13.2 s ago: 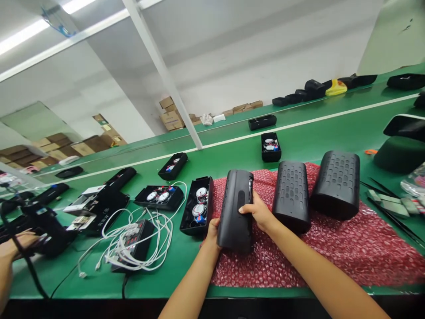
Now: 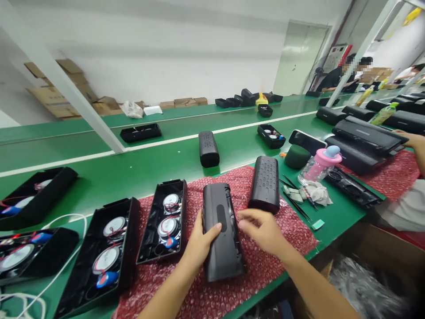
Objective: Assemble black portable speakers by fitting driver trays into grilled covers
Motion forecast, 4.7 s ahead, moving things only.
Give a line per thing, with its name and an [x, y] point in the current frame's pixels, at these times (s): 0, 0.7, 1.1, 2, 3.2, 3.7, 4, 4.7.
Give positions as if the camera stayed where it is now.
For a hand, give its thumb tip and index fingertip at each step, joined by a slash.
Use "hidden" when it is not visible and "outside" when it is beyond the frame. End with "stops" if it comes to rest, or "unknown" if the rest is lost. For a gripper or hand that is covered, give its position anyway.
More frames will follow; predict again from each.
black grilled speaker cover: [221, 230] [217, 232] [218, 231] [221, 227] [220, 217] [220, 218] [220, 220] [220, 224]
black grilled speaker cover: [265, 183] [262, 183] [263, 203] [253, 219] stops
right hand: [241, 221]/[239, 211] [264, 184]/[264, 187] [259, 211]/[269, 205] [254, 210]/[257, 194] [252, 210]/[254, 190] stops

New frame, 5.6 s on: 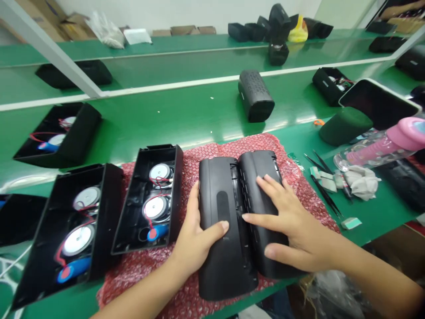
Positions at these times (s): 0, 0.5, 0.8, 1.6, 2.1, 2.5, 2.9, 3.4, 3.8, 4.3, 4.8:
black grilled speaker cover: [225, 226] [227, 219] [227, 218] [236, 217] [259, 221] [265, 225] stops
black grilled speaker cover: [269, 213] [307, 214] [307, 217] [306, 212] [314, 222] [332, 244] hidden hidden hidden hidden hidden
black tray with two drivers: [72, 232] [72, 232] [72, 232] [72, 232] [72, 232] [72, 232] [74, 236] [96, 224] [83, 226] [82, 224] [93, 218]
black tray with two drivers: [151, 198] [151, 198] [151, 198] [151, 198] [151, 198] [151, 198] [151, 198] [152, 204] [152, 203] [152, 204] [159, 206]
left hand: [227, 216]/[198, 182] [228, 224]/[199, 182] [228, 225]/[200, 182] [244, 223]/[206, 178] [286, 230]/[250, 176] [273, 212]/[257, 178] [95, 201]/[96, 205] [113, 203]/[104, 203] [106, 204]/[97, 205] [67, 207]/[63, 211] [83, 203]/[75, 208]
right hand: [265, 244]/[249, 215] [313, 213]/[318, 206] [310, 216]/[316, 205] [314, 215]/[318, 202] unknown

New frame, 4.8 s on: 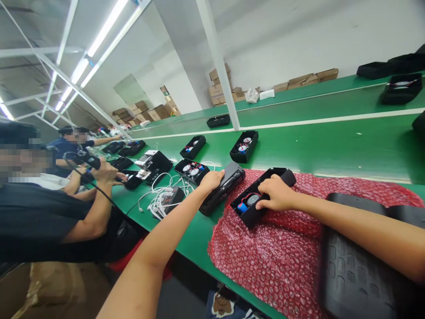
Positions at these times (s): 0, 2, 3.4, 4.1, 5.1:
black grilled speaker cover: [359, 263] [359, 263] [337, 305] [321, 291] [311, 282]
black tray with two drivers: [222, 188] [247, 194] [255, 180] stops
black tray with two drivers: [262, 196] [283, 205] [293, 181] stops
left hand: [226, 178]/[221, 179] [268, 183]/[263, 187] [313, 299]/[386, 265] [299, 283]/[349, 241] [292, 278]/[344, 238]
right hand: [255, 208]/[265, 200] [308, 209]/[301, 210] outside/[370, 267] outside/[350, 254] outside/[342, 266]

